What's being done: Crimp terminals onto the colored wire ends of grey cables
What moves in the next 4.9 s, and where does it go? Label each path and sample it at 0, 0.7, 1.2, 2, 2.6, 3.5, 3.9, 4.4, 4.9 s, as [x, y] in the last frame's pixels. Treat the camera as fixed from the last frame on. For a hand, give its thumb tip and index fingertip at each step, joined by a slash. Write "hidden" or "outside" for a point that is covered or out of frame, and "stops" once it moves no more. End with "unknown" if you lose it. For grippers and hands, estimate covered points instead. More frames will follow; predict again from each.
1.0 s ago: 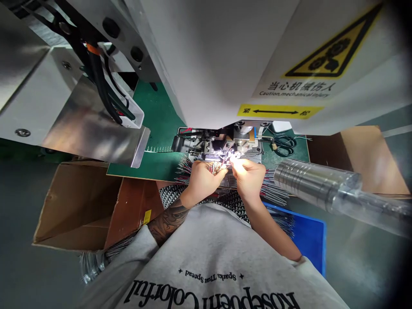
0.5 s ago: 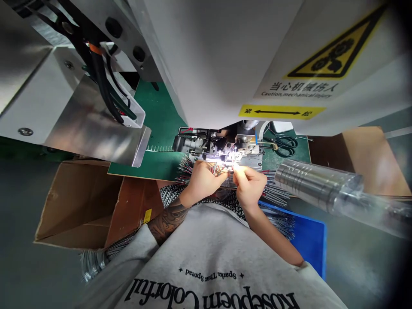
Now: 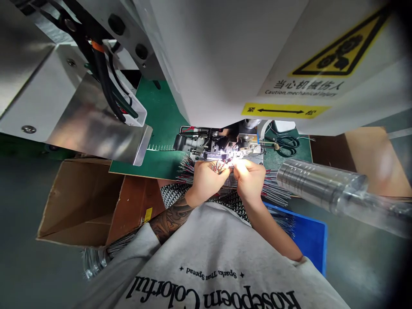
bunch of grey cables with colored wire ends: [218, 167] [210, 168] [211, 167] [210, 168] [206, 174] [208, 171] [208, 172] [207, 170] [211, 171]
left hand: [229, 167]/[216, 179] [229, 164]/[226, 166] [226, 161]/[224, 167] [224, 161]/[222, 167] [227, 171]/[224, 172] [225, 171]/[223, 172] [225, 169]/[222, 171] [227, 170]/[223, 172] [228, 168]/[227, 169]
right hand: [231, 159]/[241, 179] [231, 162]/[234, 175] [231, 158]/[243, 177] [230, 161]/[234, 176] [237, 172]/[239, 173] unknown

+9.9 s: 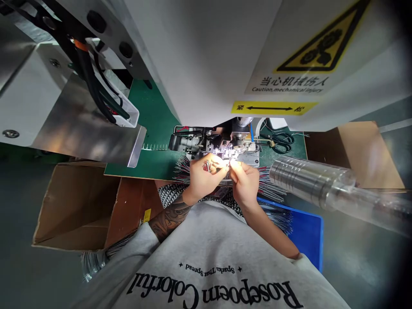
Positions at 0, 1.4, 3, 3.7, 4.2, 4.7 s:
bunch of grey cables with colored wire ends: [210, 167] [209, 170] [201, 175] [204, 171] [210, 175] [208, 170]
left hand: [228, 166]/[222, 166] [222, 170]/[219, 161] [221, 171]/[215, 174] [218, 169]/[218, 171] [222, 173]/[219, 183] [220, 168]/[220, 174]
right hand: [230, 159]/[238, 180] [224, 165]/[227, 171] [216, 169]/[219, 168] [226, 163]/[230, 171] [221, 168]/[227, 173] [227, 158]/[232, 173]

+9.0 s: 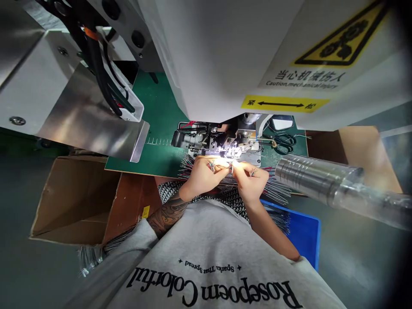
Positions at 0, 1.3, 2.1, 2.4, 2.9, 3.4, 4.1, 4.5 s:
bunch of grey cables with colored wire ends: [213, 167] [218, 164] [213, 172] [201, 169] [205, 168] [206, 167] [212, 171] [210, 169]
left hand: [228, 168]/[221, 173] [230, 161]/[215, 172] [221, 169]/[215, 167] [213, 168]/[208, 167] [221, 168]/[215, 173] [221, 167]/[216, 173] [228, 171]/[214, 180] [224, 166]/[216, 175]
right hand: [233, 162]/[235, 177] [229, 158]/[225, 159] [231, 168]/[229, 168] [239, 167]/[241, 175] [227, 163]/[233, 164] [227, 163]/[229, 168] [223, 167]/[228, 171] [228, 161]/[229, 168]

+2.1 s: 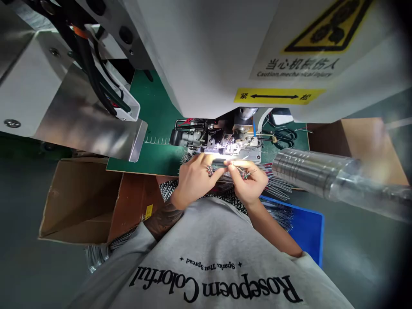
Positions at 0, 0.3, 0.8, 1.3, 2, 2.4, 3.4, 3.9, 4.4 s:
bunch of grey cables with colored wire ends: [212, 170] [200, 167] [204, 166] [205, 165] [211, 169] [209, 167] [215, 164] stops
left hand: [220, 166]/[215, 165] [212, 166]/[207, 165] [221, 166]/[215, 171] [221, 164]/[215, 171] [227, 168]/[213, 178] [223, 163]/[215, 172] [227, 162]/[221, 172] [226, 160]/[219, 172] [229, 162]/[217, 173]
right hand: [230, 164]/[228, 165] [238, 164]/[240, 172] [226, 160]/[232, 160] [226, 160]/[228, 165] [222, 164]/[227, 168] [226, 158]/[228, 165] [231, 154]/[234, 167] [228, 153]/[233, 165] [234, 158]/[233, 170]

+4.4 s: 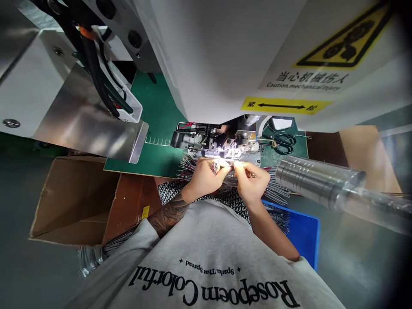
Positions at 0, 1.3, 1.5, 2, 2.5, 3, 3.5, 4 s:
bunch of grey cables with colored wire ends: [216, 167] [216, 164] [215, 165] [218, 161] [218, 161] [219, 167] [214, 180] [211, 183]
right hand: [235, 161]/[234, 174] [232, 159]/[233, 174] [233, 162]/[235, 181] [230, 157]/[240, 174] [230, 156]/[234, 169] [230, 160]/[229, 167] stops

